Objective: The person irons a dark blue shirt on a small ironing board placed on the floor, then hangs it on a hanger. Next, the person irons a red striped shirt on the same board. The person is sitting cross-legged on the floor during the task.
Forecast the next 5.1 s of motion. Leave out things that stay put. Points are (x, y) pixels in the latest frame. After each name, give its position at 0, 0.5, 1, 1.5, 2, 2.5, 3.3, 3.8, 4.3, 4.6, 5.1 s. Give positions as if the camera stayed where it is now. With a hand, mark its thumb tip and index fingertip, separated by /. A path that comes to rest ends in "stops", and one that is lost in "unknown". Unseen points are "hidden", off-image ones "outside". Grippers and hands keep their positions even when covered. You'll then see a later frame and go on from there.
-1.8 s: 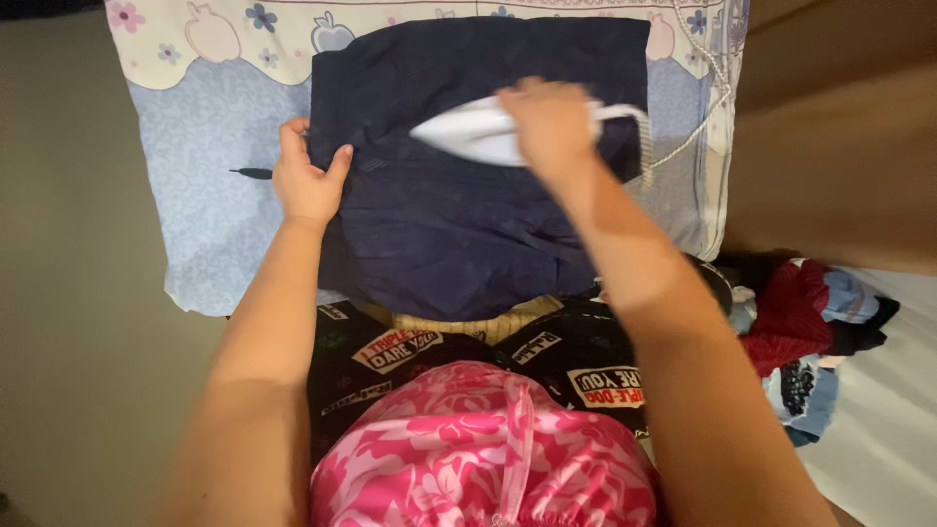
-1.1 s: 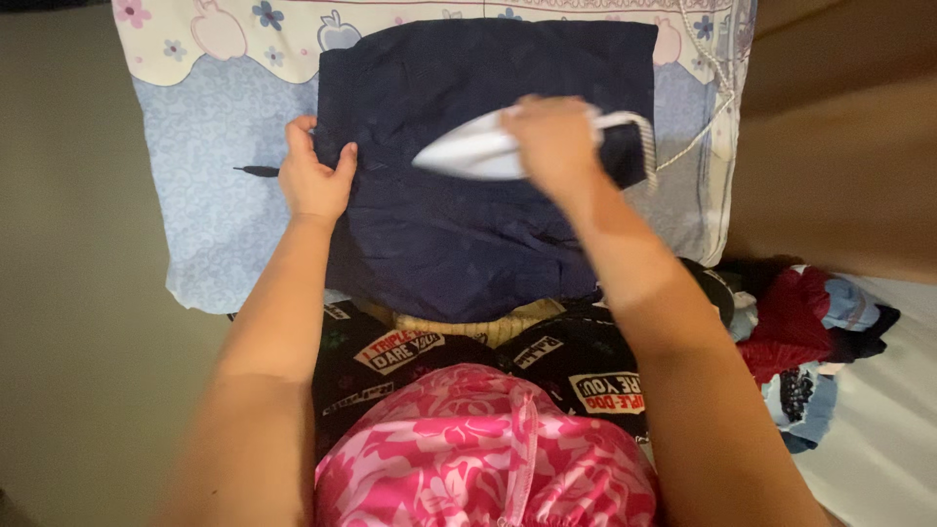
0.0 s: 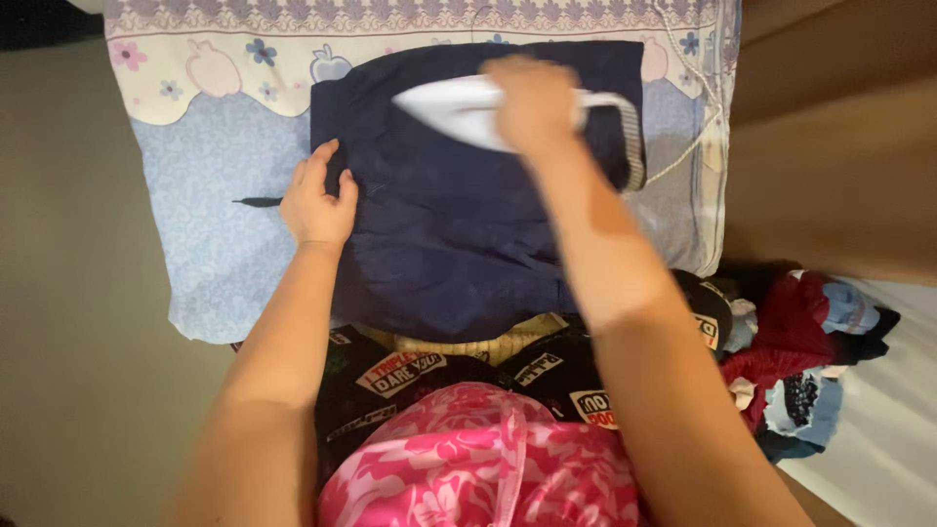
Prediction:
white clothes iron: (490, 111) (595, 97) (452, 93) (627, 90) (602, 171) (548, 193) (499, 189) (529, 176) (587, 159) (487, 179) (566, 145)
navy blue shorts: (466, 193) (470, 189) (459, 190) (472, 189) (473, 192) (473, 185) (471, 185) (477, 197) (478, 195) (474, 211) (477, 194)
right hand: (499, 91)/(483, 69) (575, 78)/(613, 63) (418, 82)/(451, 54) (616, 70)/(649, 59) (593, 173)/(612, 170) (535, 187)/(555, 192) (488, 176)/(506, 175) (520, 156)/(539, 155) (583, 121)/(602, 141) (472, 165)/(494, 160) (563, 104)/(584, 123)

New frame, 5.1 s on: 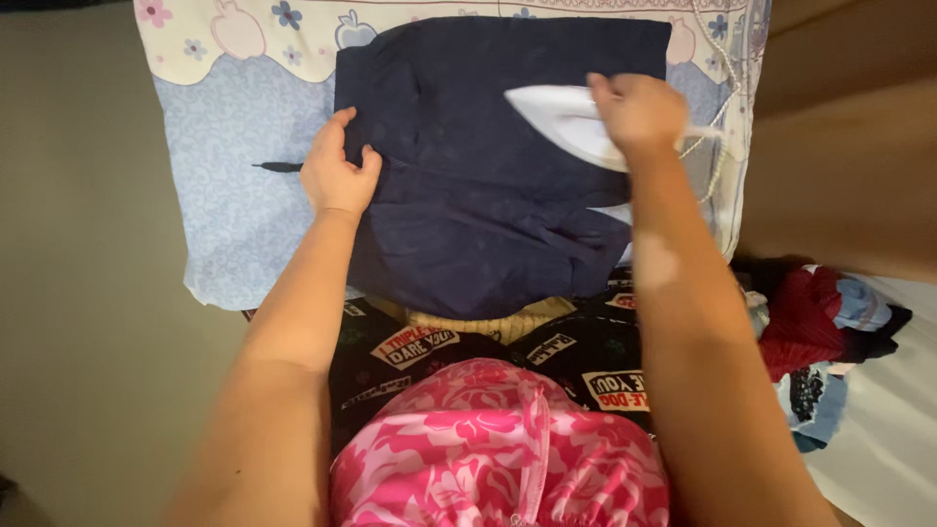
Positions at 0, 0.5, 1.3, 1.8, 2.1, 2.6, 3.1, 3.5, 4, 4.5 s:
white clothes iron: (589, 123) (539, 115) (573, 86) (490, 126) (590, 94) (533, 80) (565, 120) (670, 157) (728, 188) (756, 183)
left hand: (367, 152)/(353, 115) (370, 153)/(355, 114) (370, 152)/(355, 114) (371, 155)/(355, 118) (369, 155)/(354, 119) (371, 155)/(356, 118) (371, 151)/(356, 114) (370, 148)/(357, 111) (366, 149)/(329, 105) (406, 172)/(407, 148)
right hand: (589, 78)/(609, 100) (533, 72)/(554, 88) (549, 80)/(586, 54) (454, 134)/(490, 112) (575, 72)/(611, 70) (506, 72)/(540, 64) (530, 123)/(564, 100) (640, 172)/(666, 151) (725, 157)/(750, 160) (609, 176)/(651, 138)

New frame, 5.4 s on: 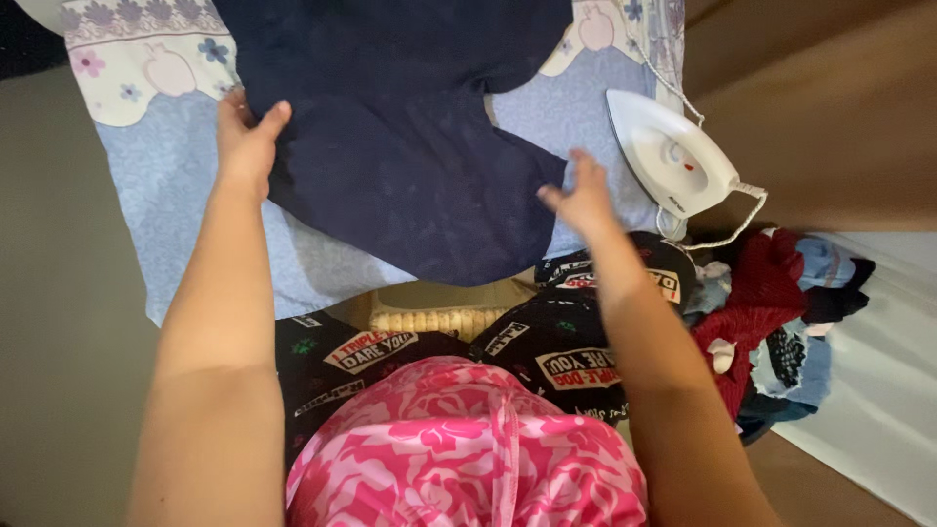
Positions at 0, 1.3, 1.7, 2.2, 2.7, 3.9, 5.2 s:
white clothes iron: (671, 154) (671, 154) (671, 154) (671, 154) (671, 154) (671, 154) (535, 144)
navy blue shorts: (407, 114) (411, 104) (398, 95) (410, 89) (410, 96) (393, 78) (387, 83)
left hand: (284, 111)/(249, 91) (296, 122)/(283, 87) (259, 97)/(276, 94) (278, 88)/(265, 69) (324, 186)/(267, 123) (483, 147)/(501, 105) (420, 179)/(385, 116)
right hand: (543, 193)/(573, 152) (534, 35)/outside (562, 85)/(570, 40) (602, 112)/(604, 83) (586, 191)/(590, 165) (574, 186)/(578, 180) (524, 137)/(539, 101)

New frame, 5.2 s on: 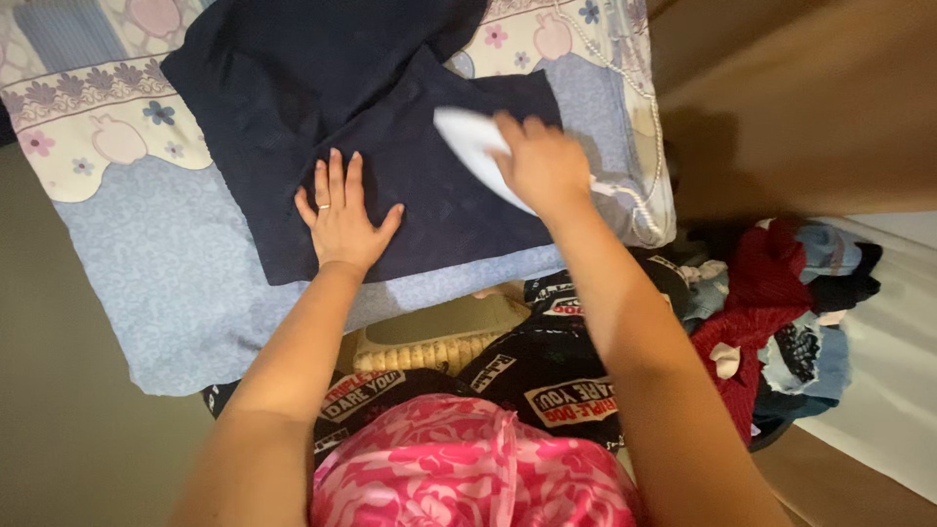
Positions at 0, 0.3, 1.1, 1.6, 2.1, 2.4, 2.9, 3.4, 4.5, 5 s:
white clothes iron: (505, 158) (490, 131) (538, 217) (485, 228) (594, 164) (602, 127) (608, 135) stops
red striped shirt: (750, 315) (750, 315) (750, 315) (750, 315) (750, 315) (750, 315) (750, 315) (750, 315) (750, 315) (760, 358)
left hand: (399, 209)/(354, 154) (393, 204)/(352, 153) (390, 202)/(354, 156) (384, 200)/(349, 154) (384, 203)/(351, 156) (381, 200)/(349, 155) (387, 187)/(358, 141) (636, 308)/(651, 255) (655, 371)/(696, 323) (653, 366)/(693, 318)
right hand: (493, 153)/(502, 115) (480, 118)/(495, 86) (514, 239)/(523, 211) (459, 267)/(470, 236) (592, 137)/(620, 127) (612, 98)/(633, 70) (654, 338)/(665, 324) (638, 375)/(662, 351) (669, 368)/(693, 353) (696, 360)/(717, 344)

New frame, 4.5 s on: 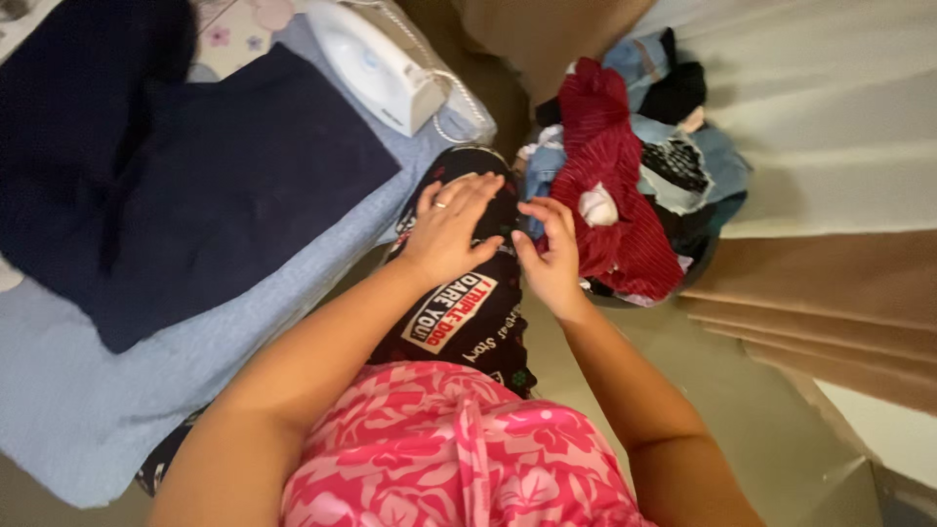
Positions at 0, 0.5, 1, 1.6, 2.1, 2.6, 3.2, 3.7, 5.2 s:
red striped shirt: (603, 183) (601, 178) (696, 176) (654, 170) stops
left hand: (497, 244)/(497, 178) (494, 241)/(494, 176) (498, 241)/(497, 178) (465, 235)/(437, 170) (380, 206)/(361, 165) (350, 195)/(346, 178) (277, 205)/(248, 177) (337, 220)/(316, 173) (175, 231)/(128, 216)
right hand: (517, 235)/(524, 209) (576, 218)/(587, 193) (745, 162)/(755, 145) (471, 183)/(476, 150) (424, 197)/(423, 171) (386, 180)/(379, 156) (344, 199)/(318, 169) (352, 212)/(347, 189) (349, 62)/(321, 12)

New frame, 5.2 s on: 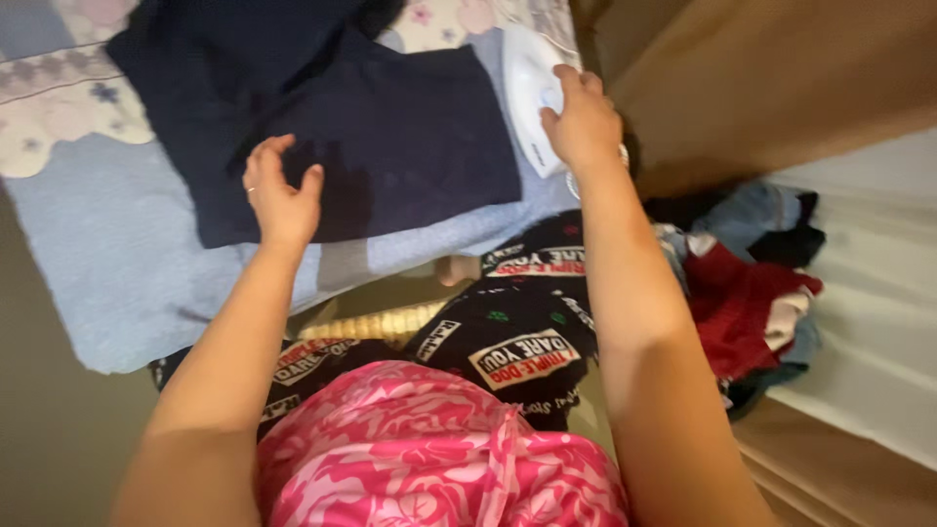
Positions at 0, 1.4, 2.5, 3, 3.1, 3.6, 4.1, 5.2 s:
white clothes iron: (545, 102) (443, 179) (429, 154) (332, 164) (325, 182) (485, 180) (382, 223) (473, 170)
navy blue shorts: (310, 100) (286, 110) (300, 107) (304, 113) (300, 113) (311, 113) stops
left hand: (316, 173)/(287, 142) (290, 161)/(247, 120) (212, 153)/(191, 130) (181, 155)/(154, 123) (181, 157)/(155, 126) (208, 175)/(139, 140) (226, 205)/(166, 171) (219, 198)/(175, 174)
right hand: (552, 111)/(557, 61) (442, 180)/(396, 135) (385, 142)/(372, 113) (280, 154)/(262, 127) (283, 179)/(260, 152) (442, 187)/(446, 162) (331, 240)/(344, 215) (419, 166)/(436, 144)

